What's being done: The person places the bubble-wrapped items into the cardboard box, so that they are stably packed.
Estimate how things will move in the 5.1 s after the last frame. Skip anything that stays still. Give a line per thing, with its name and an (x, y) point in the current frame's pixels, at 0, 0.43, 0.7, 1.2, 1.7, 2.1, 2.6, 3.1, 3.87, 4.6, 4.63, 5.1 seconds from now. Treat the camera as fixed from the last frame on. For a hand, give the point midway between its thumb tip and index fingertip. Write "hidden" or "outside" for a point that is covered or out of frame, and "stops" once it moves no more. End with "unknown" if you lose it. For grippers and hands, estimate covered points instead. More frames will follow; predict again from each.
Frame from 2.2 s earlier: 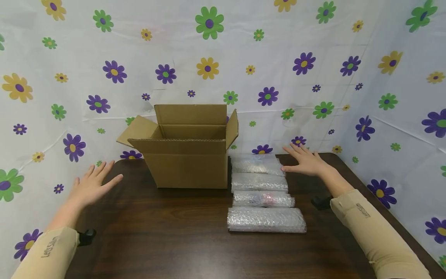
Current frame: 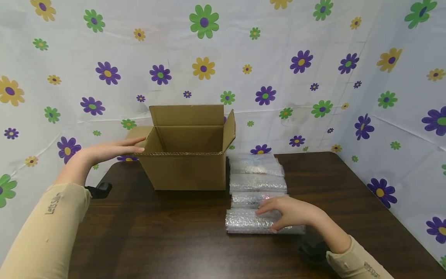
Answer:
long bubble-wrapped roll: (265, 222) (265, 222) (265, 222) (265, 222) (265, 222) (264, 222) (264, 221) (266, 209) (275, 189) (261, 165) (258, 162) (229, 150)
left hand: (141, 144) (145, 151) (146, 151) stops
right hand: (265, 225) (263, 226) (263, 226) (262, 227) (262, 227) (260, 227) (259, 225) (262, 212) (269, 189) (254, 162) (251, 161) (220, 149)

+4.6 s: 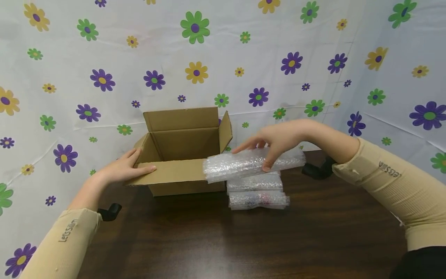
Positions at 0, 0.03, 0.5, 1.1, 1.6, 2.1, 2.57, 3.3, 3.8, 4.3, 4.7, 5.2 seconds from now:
long bubble-wrapped roll: (254, 164) (251, 162) (223, 151) (190, 145) (183, 142) (180, 142) (180, 143) (182, 146) (182, 149) (187, 159) hidden hidden
right hand: (247, 162) (245, 161) (214, 151) (185, 143) (177, 142) (174, 141) (175, 141) (176, 145) (176, 148) (176, 148) (177, 148) (186, 150)

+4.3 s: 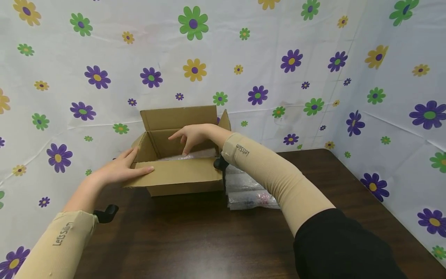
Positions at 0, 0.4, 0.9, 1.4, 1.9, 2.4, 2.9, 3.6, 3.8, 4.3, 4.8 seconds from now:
right hand: (173, 148) (175, 147) (184, 150) (217, 177) (242, 191) (254, 194) (256, 197) (255, 201) (254, 202) stops

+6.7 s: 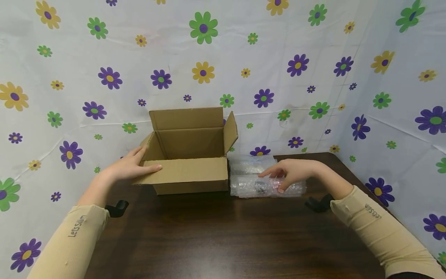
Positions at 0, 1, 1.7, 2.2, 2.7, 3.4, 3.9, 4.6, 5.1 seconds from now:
bubble-wrapped item with pink and dark markings: (268, 187) (261, 161) (218, 143) (191, 136) (187, 134) (190, 135) (189, 132) (191, 133) (192, 135)
right hand: (270, 186) (259, 157) (218, 140) (188, 132) (184, 130) (187, 132) (187, 129) (189, 130) (190, 132)

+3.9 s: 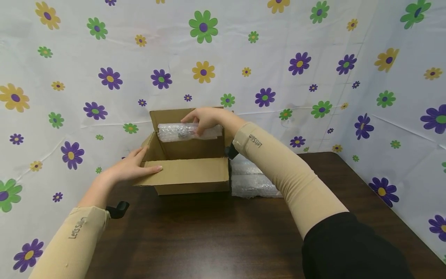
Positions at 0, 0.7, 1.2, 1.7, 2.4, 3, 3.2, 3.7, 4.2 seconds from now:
bubble-wrapped item with pink and dark markings: (190, 132) (191, 133) (193, 135) (208, 155) hidden hidden hidden hidden hidden
right hand: (188, 129) (189, 130) (190, 132) (192, 131) (193, 123) (233, 127) (246, 141) (257, 166) (258, 176)

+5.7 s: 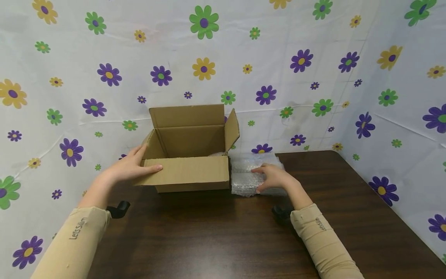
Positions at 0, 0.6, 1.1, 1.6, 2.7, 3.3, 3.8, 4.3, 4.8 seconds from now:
whitish bubble-wrapped roll: (259, 184) (259, 184) (260, 184) (262, 182) (273, 174) (277, 157) (281, 136) (279, 121) (261, 109)
right hand: (254, 183) (254, 184) (255, 184) (257, 181) (266, 171) (271, 154) (276, 133) (272, 116) (252, 104)

